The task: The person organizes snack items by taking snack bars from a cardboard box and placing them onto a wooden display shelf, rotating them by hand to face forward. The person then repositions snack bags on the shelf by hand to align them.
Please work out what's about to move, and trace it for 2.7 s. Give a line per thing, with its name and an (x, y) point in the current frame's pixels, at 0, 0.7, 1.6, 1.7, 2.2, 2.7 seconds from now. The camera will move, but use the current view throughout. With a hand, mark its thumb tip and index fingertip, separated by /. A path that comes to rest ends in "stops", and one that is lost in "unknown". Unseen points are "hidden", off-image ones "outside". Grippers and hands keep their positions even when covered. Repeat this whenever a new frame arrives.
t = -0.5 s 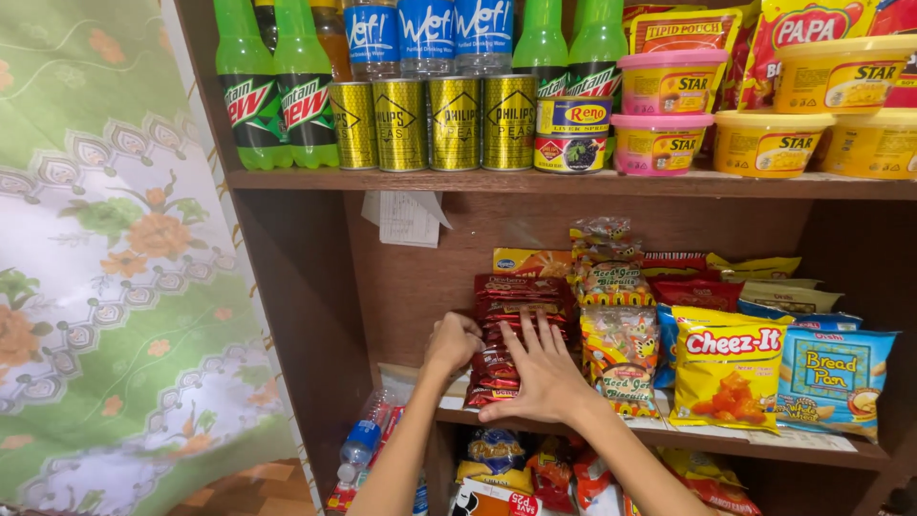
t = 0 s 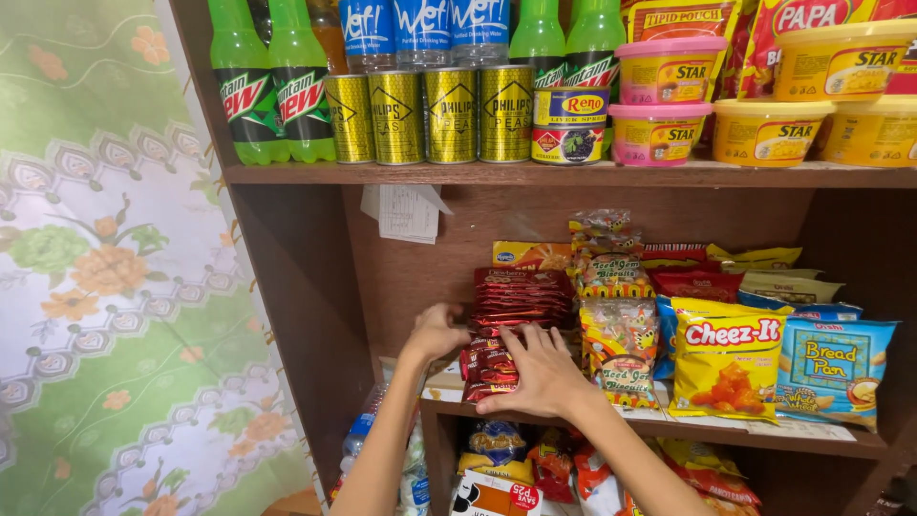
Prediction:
stack of dark red snack bars: (521, 291) (521, 291) (521, 291) (521, 291) (541, 288) (537, 284)
left hand: (470, 337)/(466, 318) (493, 337)/(494, 313) (484, 352)/(453, 343) (490, 347)/(461, 332) (534, 293)/(541, 252) (527, 305)/(534, 257)
right hand: (481, 415)/(507, 325) (497, 399)/(508, 355) (510, 365)/(505, 343) (516, 370)/(514, 348) (591, 361)/(599, 337) (592, 354)/(600, 340)

